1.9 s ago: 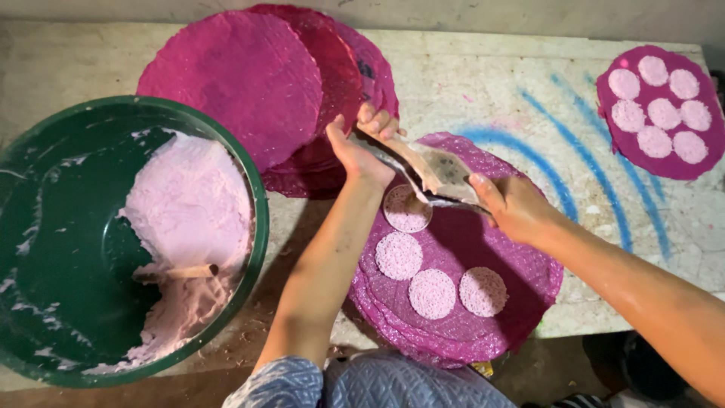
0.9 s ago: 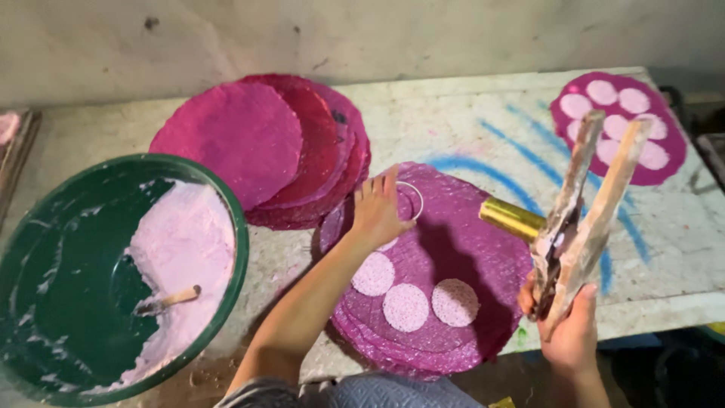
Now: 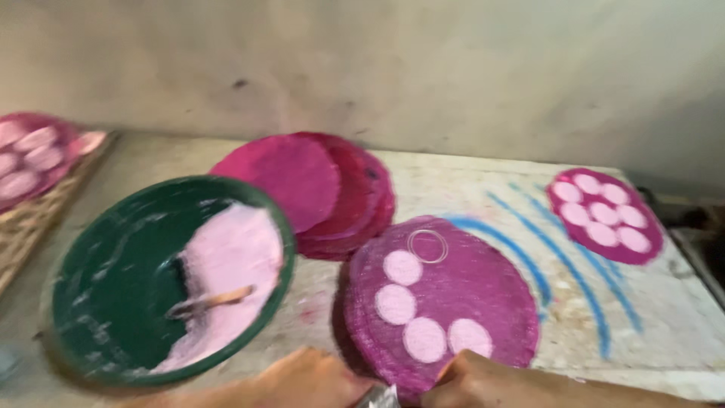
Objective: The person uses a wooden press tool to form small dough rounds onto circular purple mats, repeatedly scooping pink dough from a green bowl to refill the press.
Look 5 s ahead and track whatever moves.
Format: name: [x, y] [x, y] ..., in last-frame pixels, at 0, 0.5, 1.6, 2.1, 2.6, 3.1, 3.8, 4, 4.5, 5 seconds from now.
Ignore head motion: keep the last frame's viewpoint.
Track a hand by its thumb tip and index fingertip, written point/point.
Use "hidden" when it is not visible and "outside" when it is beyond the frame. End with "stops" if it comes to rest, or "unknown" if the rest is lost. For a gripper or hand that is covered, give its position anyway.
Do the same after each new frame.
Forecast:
wooden dough press: [382, 398] [151, 312] [69, 252] [97, 259] [107, 253] [108, 252] [130, 212] [157, 205] [174, 170] [204, 316]
small wooden spatula: [213, 301] [213, 301] [230, 280] [180, 255] [156, 262] [154, 277] [220, 259] [265, 256] [236, 306] [233, 309]
left hand: [346, 404]/[359, 395] [97, 338]/[130, 333] [87, 274]/[76, 249] [115, 268]/[102, 226] [125, 272]/[125, 241] [124, 268]/[128, 229] [157, 232]/[131, 175] [174, 223]/[144, 164] [184, 205]/[187, 187] [203, 317]/[231, 309]
right hand: outside [286, 262]/[293, 248] [250, 281]/[217, 289] [185, 252]/[183, 249] [169, 272]/[161, 245] [152, 296]/[145, 263] [198, 292]/[198, 263] [247, 291]/[251, 265] [235, 328]/[235, 285] [204, 322]/[263, 232]

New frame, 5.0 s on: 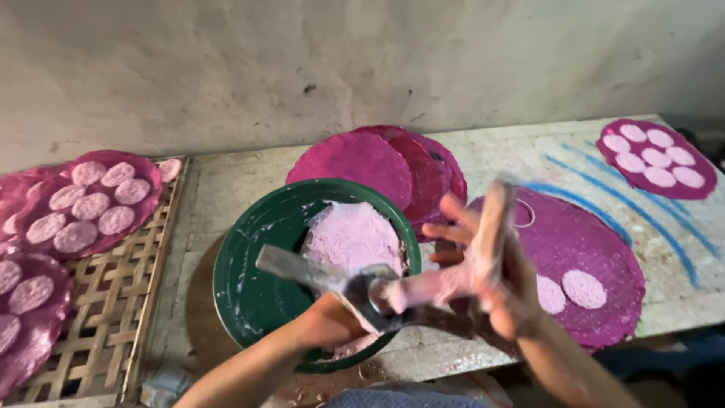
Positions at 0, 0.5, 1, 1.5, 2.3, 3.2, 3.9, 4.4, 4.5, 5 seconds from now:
wooden dough press: [408, 292] [413, 324] [665, 278] [714, 267] [555, 222] [515, 219] [505, 215] [514, 209] [517, 212] [553, 202]
round purple mat stack with dough rounds: [561, 263] [561, 263] [561, 263] [551, 257] [534, 240] stops
left hand: [376, 304]/[393, 293] [402, 354]/[420, 338] [524, 162]/[519, 145] [469, 218]/[465, 217] [467, 172]/[505, 153] [431, 190]/[444, 186] [431, 178]/[443, 177] [439, 175]/[454, 174] [440, 176]/[457, 176] [505, 232]/[490, 197]
right hand: [477, 276]/[481, 197] [452, 350]/[488, 271] [699, 330]/[628, 296] [719, 304]/[659, 285] [610, 238]/[575, 278] [554, 217]/[572, 260] [545, 225]/[554, 255] [558, 217]/[572, 246] [556, 219]/[571, 250] [614, 209]/[581, 237]

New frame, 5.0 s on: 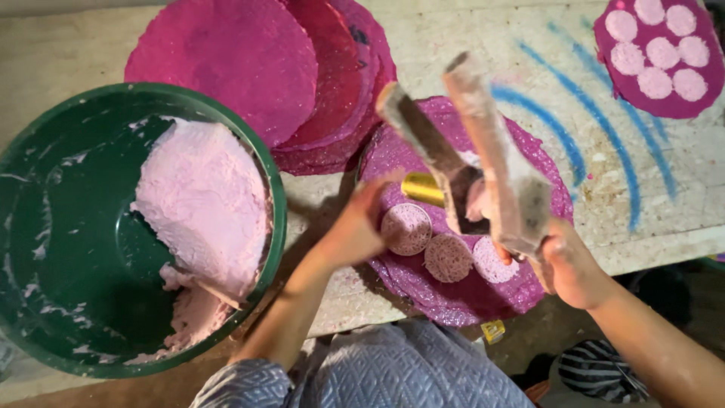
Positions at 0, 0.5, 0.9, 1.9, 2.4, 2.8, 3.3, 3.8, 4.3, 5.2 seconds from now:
wooden dough press: [489, 193] [558, 184] [467, 186] [425, 143] [432, 155] [428, 146] [520, 178] [661, 248] [610, 254] [344, 255]
thin white ring mold: [406, 229] [418, 180] [410, 182] [410, 182] [410, 182] [410, 182] [413, 193] [445, 197] [459, 215] [459, 215]
left hand: [407, 230]/[405, 171] [429, 209]/[413, 147] [349, 104]/[429, 75] [322, 87]/[347, 98] [335, 102]/[357, 109] [328, 90]/[357, 96] [435, 206]/[406, 151] [459, 231]/[446, 166] [610, 364]/[656, 312] outside
right hand: [556, 238]/[508, 244] [626, 244]/[539, 209] [521, 197]/[500, 238] [466, 149]/[465, 163] [473, 155]/[485, 192] [472, 153]/[477, 177] [575, 247]/[517, 229] [667, 313]/[579, 276] [603, 300]/[567, 345] [381, 279]/[341, 344]

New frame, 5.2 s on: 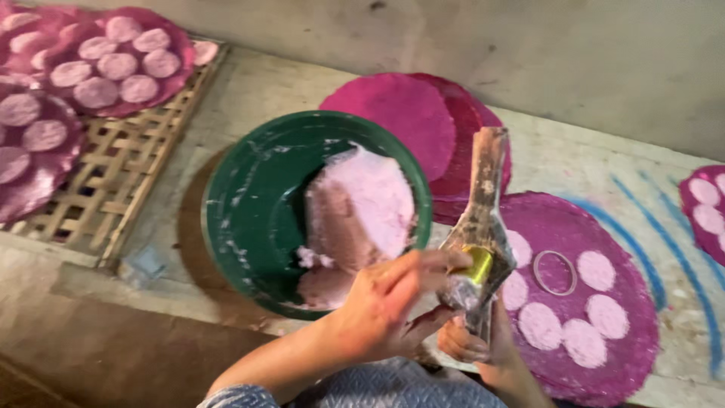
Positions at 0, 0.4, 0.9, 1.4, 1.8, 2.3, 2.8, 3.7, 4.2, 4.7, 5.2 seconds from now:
wooden dough press: [478, 255] [302, 323] [255, 333] [314, 261] [287, 250] [303, 255] [250, 186] [206, 157] [207, 163] [204, 157] [275, 200]
small wooden spatula: [346, 275] [346, 275] [346, 275] [346, 275] [346, 275] [346, 275] [346, 275] [364, 275] [278, 263] [279, 250] [314, 196]
left hand: [456, 312]/[463, 277] [310, 363]/[354, 325] [280, 292]/[312, 283] [279, 290]/[323, 275] [282, 291]/[316, 268] [276, 291]/[311, 266] [254, 213]/[264, 197] [224, 182]/[208, 153] [230, 187]/[222, 169] [225, 174]/[211, 149] [283, 217]/[288, 173]
right hand: [503, 284]/[463, 326] [370, 373]/[393, 303] [332, 364]/[370, 368] [382, 254]/[381, 225] [356, 266]/[326, 246] [354, 275]/[307, 259] [345, 238]/[337, 207] [395, 282]/[397, 290] [320, 274]/[314, 273] [307, 281]/[314, 281] [354, 206]/[359, 206]

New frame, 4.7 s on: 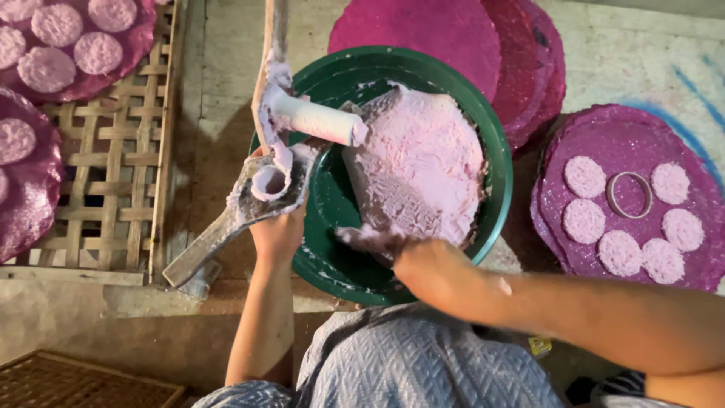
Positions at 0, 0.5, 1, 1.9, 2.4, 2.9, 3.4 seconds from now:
wooden dough press: [274, 156] [374, 193] [351, 176] [330, 143] [352, 111] [327, 55] [636, 242]
small wooden spatula: [374, 241] [453, 194] [441, 198] [442, 143] [439, 125] [411, 212] hidden
left hand: [304, 173]/[279, 144] [389, 213]/[380, 157] [369, 197]/[358, 148] [369, 146]/[354, 111] [372, 141]/[362, 86] [350, 98]/[340, 80] [543, 260]/[556, 226]
right hand: [419, 272]/[423, 268] [527, 208]/[518, 201] [528, 233]/[497, 205] [504, 184]/[507, 166] [463, 166]/[455, 148] [466, 226]/[449, 198] outside

